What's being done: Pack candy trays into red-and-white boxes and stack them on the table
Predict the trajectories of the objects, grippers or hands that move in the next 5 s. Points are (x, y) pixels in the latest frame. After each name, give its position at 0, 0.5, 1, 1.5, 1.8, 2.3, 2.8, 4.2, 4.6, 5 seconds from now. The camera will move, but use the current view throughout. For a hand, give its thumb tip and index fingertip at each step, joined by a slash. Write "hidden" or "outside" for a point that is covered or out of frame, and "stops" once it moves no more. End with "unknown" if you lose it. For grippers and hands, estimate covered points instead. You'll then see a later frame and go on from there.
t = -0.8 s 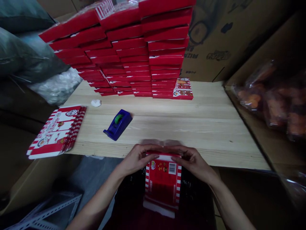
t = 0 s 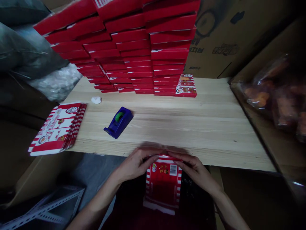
red-and-white candy box: (163, 183) (163, 184) (161, 182) (161, 182) (162, 179) (162, 146) (156, 149) (161, 135) (157, 135) (157, 135)
clear wrapped candy tray: hidden hidden hidden hidden hidden hidden hidden outside (304, 197) (277, 181)
left hand: (158, 159)/(167, 151) (157, 163)/(166, 153) (141, 152)/(145, 142) (112, 126)/(110, 130) (105, 128)/(107, 131) (118, 144)/(119, 140) (157, 147)/(136, 124) (165, 133)/(169, 123) (250, 188)/(243, 165) (285, 172)/(270, 165)
right hand: (175, 161)/(169, 152) (174, 161)/(168, 153) (170, 160)/(164, 155) (168, 164)/(162, 158) (168, 162)/(163, 157) (186, 152)/(180, 145) (175, 163)/(165, 157) outside outside outside/(301, 154)

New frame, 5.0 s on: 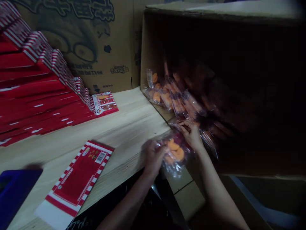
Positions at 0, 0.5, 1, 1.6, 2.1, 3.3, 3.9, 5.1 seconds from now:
red-and-white candy box: (80, 179) (80, 179) (80, 179) (80, 179) (77, 184) (95, 189) (65, 221) outside
clear wrapped candy tray: (174, 152) (146, 125) (143, 124) (88, 195) outside outside outside hidden
left hand: (171, 145)/(168, 143) (140, 139)/(128, 119) (128, 126)/(130, 119) outside outside outside outside outside/(49, 227)
right hand: (178, 125)/(176, 127) (165, 124)/(163, 120) (164, 135)/(164, 128) (104, 184)/(101, 164) (92, 198)/(45, 187) (97, 212)/(54, 203) outside/(11, 229) (98, 201)/(97, 186)

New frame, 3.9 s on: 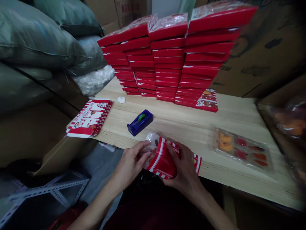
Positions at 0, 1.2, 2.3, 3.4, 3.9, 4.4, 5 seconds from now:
red-and-white candy box: (171, 160) (176, 180) (176, 183) (179, 190) (176, 187) (180, 189) (180, 189)
left hand: (150, 152)/(152, 144) (167, 165)/(162, 154) (163, 159)/(168, 156) (171, 163)/(179, 161) (168, 162)/(174, 159) (175, 164)/(181, 162) (178, 162)/(182, 164)
right hand: (164, 172)/(168, 142) (194, 170)/(194, 159) (192, 167)/(186, 160) (195, 169)/(191, 162) (217, 173)/(212, 158) (192, 169)/(186, 160) (193, 167)/(185, 162)

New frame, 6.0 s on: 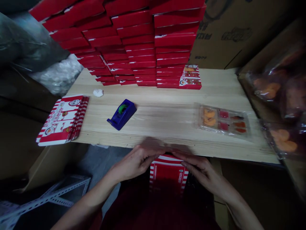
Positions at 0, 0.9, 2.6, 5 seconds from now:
red-and-white candy box: (168, 177) (166, 177) (178, 127) (193, 70)
red-and-white candy box: (62, 118) (62, 118) (62, 118) (101, 113)
left hand: (157, 157)/(170, 152) (153, 163)/(163, 159) (120, 127)/(121, 126) (71, 126)/(81, 119)
right hand: (183, 164)/(173, 154) (177, 167)/(167, 158) (198, 141)/(197, 127) (170, 134)/(164, 119)

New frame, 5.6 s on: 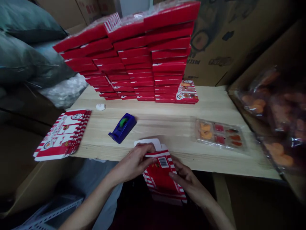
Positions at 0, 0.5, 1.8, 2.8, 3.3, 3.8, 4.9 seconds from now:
red-and-white candy box: (162, 174) (175, 180) (163, 174) (160, 180) (164, 184) (166, 191) (168, 190)
left hand: (157, 159)/(154, 160) (153, 156)/(149, 141) (150, 153)/(148, 143) (148, 150)/(149, 149) (153, 150)/(149, 144) (155, 156)/(160, 147) (161, 153)/(165, 151)
right hand: (170, 173)/(164, 160) (181, 166)/(176, 159) (176, 166)/(172, 152) (175, 153)/(173, 151) (177, 153)/(179, 153) (179, 157)/(176, 151) (178, 155)/(171, 150)

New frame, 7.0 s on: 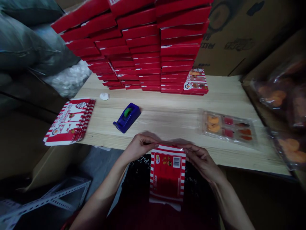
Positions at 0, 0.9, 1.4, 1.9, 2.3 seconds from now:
left hand: (159, 146)/(161, 146) (156, 151)/(163, 153) (154, 159)/(161, 151) (158, 161)/(164, 150) (160, 159)/(167, 151)
right hand: (185, 150)/(179, 146) (186, 152)/(180, 149) (186, 154)/(179, 149) (185, 161)/(181, 151) (187, 159)/(182, 152)

